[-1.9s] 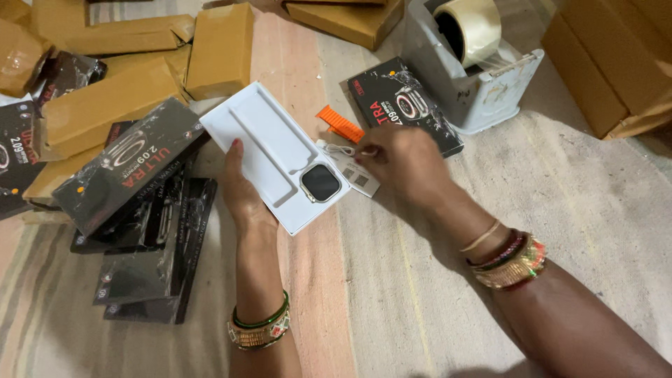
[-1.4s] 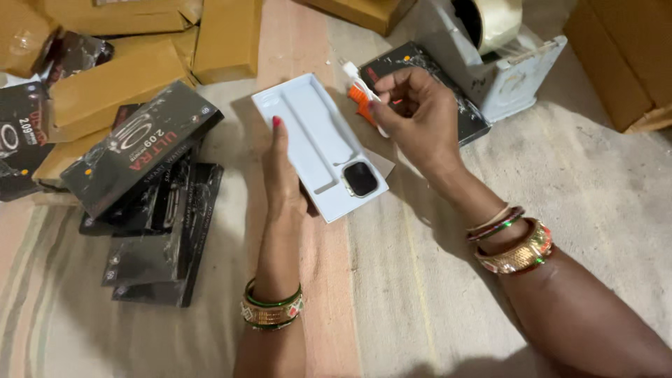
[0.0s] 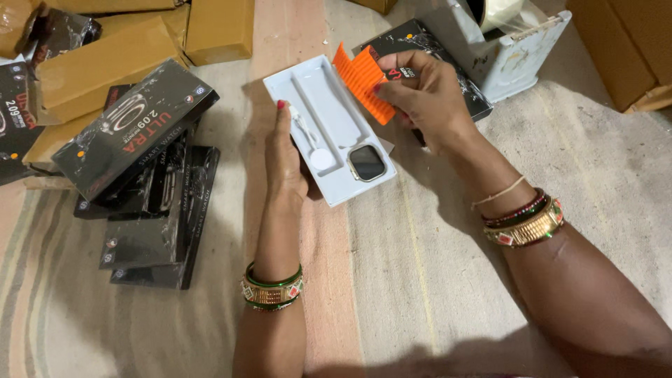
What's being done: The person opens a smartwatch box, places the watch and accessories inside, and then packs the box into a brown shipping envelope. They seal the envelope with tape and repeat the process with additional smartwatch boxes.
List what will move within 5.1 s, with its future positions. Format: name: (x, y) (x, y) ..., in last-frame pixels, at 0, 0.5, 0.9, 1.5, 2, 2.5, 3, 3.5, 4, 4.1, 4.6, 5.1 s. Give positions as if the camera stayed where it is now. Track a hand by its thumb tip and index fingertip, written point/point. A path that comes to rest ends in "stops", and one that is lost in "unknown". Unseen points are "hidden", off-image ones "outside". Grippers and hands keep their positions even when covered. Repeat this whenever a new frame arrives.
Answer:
white smartwatch box tray: (329, 130) (338, 131) (338, 131) (301, 125) (357, 150) (356, 148) (356, 148) (356, 148) hidden hidden hidden hidden
white charging cable: (312, 142) (327, 139) (330, 141) (294, 134) (351, 161) (346, 157) (346, 157) hidden hidden hidden hidden hidden
orange watch straps: (363, 83) (354, 98) (339, 102) (302, 100) (341, 120) (374, 137) (374, 137) hidden hidden hidden hidden hidden
white instruction leaflet: (386, 145) (380, 138) (377, 135) (374, 131) (343, 118) (355, 133) (355, 133) hidden hidden hidden hidden hidden
black Ultra smartwatch box (lid): (430, 63) (430, 63) (430, 63) (430, 63) (430, 63) (403, 81) (396, 80) (340, 145) (336, 147) (335, 145) (341, 154) (378, 108)
left hand: (282, 105)/(303, 101) (291, 102)/(313, 102) (294, 103)/(316, 102) (247, 108)/(267, 94) (319, 125)/(334, 133) (312, 134)/(318, 149) (300, 125)/(296, 121) (287, 110)/(295, 116) (307, 121)/(305, 123) (312, 126)/(310, 127) (316, 135)/(306, 139) (290, 73)/(238, 53)
right hand: (380, 87)/(382, 68) (374, 89)/(376, 83) (350, 110)/(356, 95) (369, 145)/(372, 122) (365, 137)/(369, 109) (397, 130)/(417, 66) (393, 129)/(416, 73) (355, 200)/(361, 131) (346, 220)/(351, 146) (344, 221)/(347, 150) (351, 162)/(380, 112) (389, 89)/(392, 104)

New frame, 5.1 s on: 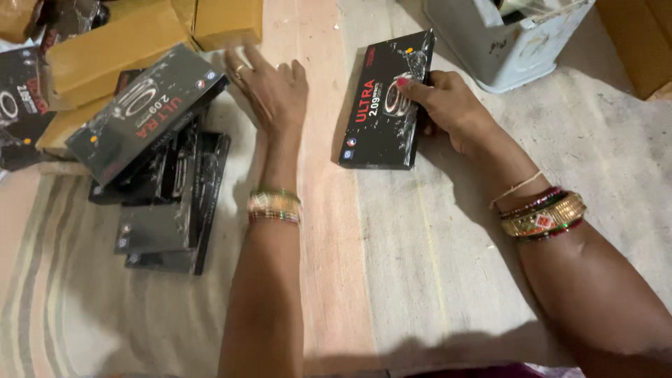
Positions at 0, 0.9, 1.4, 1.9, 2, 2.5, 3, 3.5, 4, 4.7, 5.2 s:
black Ultra smartwatch box (lid): (386, 101) (399, 52) (436, 29) (463, 9) (476, 4) (456, 16) (445, 39) (438, 56) (450, 39) (447, 59) (440, 65)
brown cardboard mailer: (229, 21) (256, 16) (344, 134) (377, 167) (388, 161) (336, 161) (343, 160) (339, 161) (339, 163) (328, 168) (331, 163)
left hand: (294, 61)/(240, 39) (277, 48)/(205, 37) (324, 204)/(285, 128) (393, 132)/(378, 99) (415, 109)/(396, 93) (405, 149)/(375, 122) (420, 163)/(365, 104) (410, 164)/(357, 104) (403, 139)/(384, 130) (405, 162)/(345, 105) (386, 172)/(360, 99)
right hand: (398, 81)/(401, 96) (430, 37)/(425, 42) (489, 12)/(484, 19) (497, 3)/outside outside outside (470, 31)/outside (458, 58)/outside (499, 13)/(503, 8) (478, 45)/(494, 24) (469, 49)/(493, 15)

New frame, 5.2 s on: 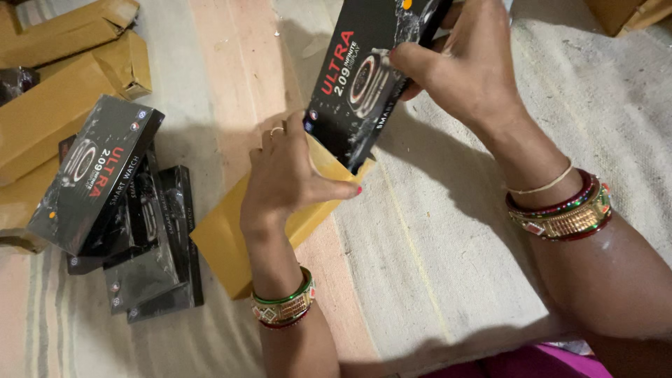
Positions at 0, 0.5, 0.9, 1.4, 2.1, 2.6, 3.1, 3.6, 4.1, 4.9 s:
black Ultra smartwatch box (lid): (370, 76) (320, 61) (264, 120) hidden hidden hidden hidden hidden hidden hidden
brown cardboard mailer: (278, 212) (269, 180) (250, 184) (261, 184) (262, 194) (266, 196) (272, 199) (276, 196) (273, 195) (266, 195)
left hand: (355, 189)/(312, 118) (346, 135)/(238, 57) (340, 149)/(227, 77) (336, 146)/(262, 106) (351, 155)/(251, 69) (352, 163)/(294, 89) (346, 163)/(308, 119) (358, 180)/(319, 125) (357, 180)/(319, 121) (332, 183)/(302, 110)
right hand: (396, 50)/(414, 3) (357, 55)/outside (313, 161)/(302, 124) (358, 122)/(322, 54) (320, 126)/(318, 112) (316, 133)/(318, 113) (323, 133)/(319, 130) outside outside outside

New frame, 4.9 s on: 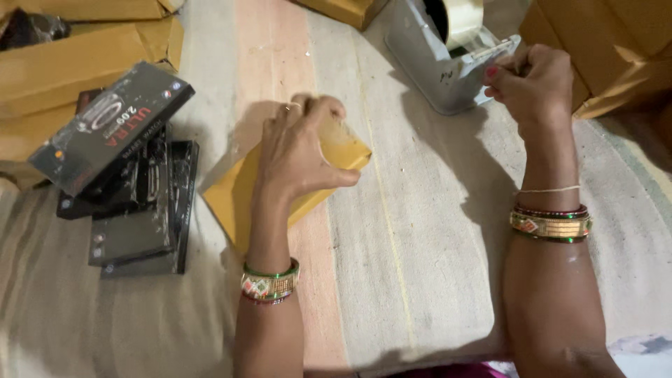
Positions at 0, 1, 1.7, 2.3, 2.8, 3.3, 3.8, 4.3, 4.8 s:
brown cardboard mailer: (286, 176) (381, 80) (390, 78) (390, 89) (376, 65) (333, 117) (329, 118) (344, 107) (344, 107)
left hand: (349, 178)/(341, 112) (440, 54)/outside (438, 52)/outside (417, 57)/outside (372, 90)/(352, 58) (263, 70)/(273, 93) (324, 112)/(278, 91) (301, 104)/(236, 93) (200, 77)/(214, 83)
right hand: (492, 67)/(500, 69) outside outside (396, 22)/(378, 1) outside (396, 46)/(385, 51) (343, 104)/(360, 68) (346, 95)/(377, 56) (421, 22)/(404, 33)

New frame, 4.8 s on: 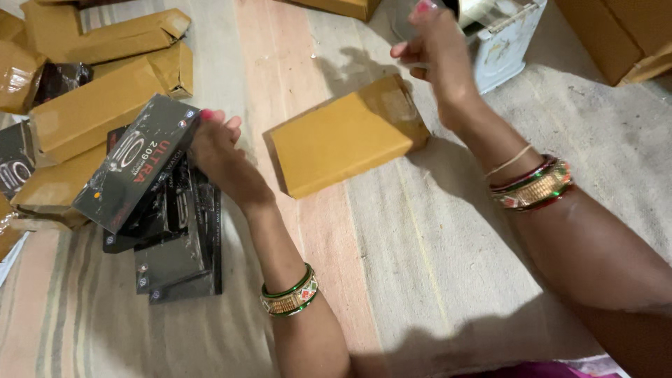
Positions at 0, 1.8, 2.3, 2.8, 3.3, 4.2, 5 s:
black Ultra smartwatch box: (136, 163) (136, 163) (136, 163) (136, 163) (136, 163) (187, 119) (369, 75)
left hand: (206, 117)/(222, 117) (234, 126)/(255, 121) (232, 123)/(257, 119) (246, 119)/(267, 118) (244, 122)/(255, 122) (235, 132)/(243, 131) (325, 11)/(320, 29)
right hand: (419, 22)/(404, 33) (387, 112)/(391, 80) outside unknown

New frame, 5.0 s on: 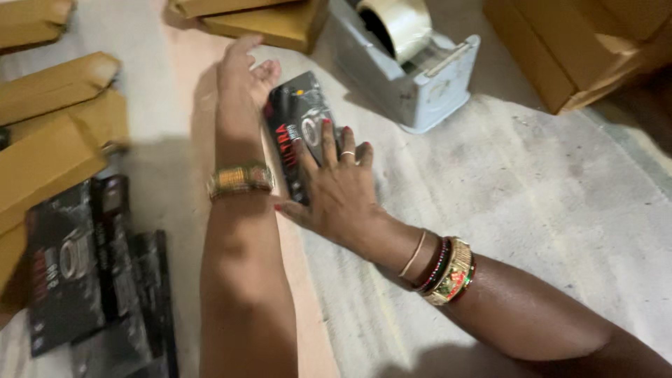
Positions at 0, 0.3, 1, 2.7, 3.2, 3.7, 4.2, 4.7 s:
black Ultra smartwatch box: (302, 131) (314, 118) (297, 127) hidden hidden (357, 183) (332, 179) (284, 183)
brown cardboard mailer: (268, 24) (261, 23) (232, 238) (211, 275) (211, 277) (217, 279) (213, 284) (197, 291)
left hand: (256, 40)/(257, 58) (276, 23)/(275, 40) (187, 202)/(142, 175) (316, 235)/(274, 187) (315, 236)/(267, 181) (304, 265)/(270, 175) (287, 253)/(259, 158) (305, 231)/(252, 137)
right hand: (282, 211)/(306, 136) (306, 194)/(319, 132) (340, 171)/(333, 107) unknown

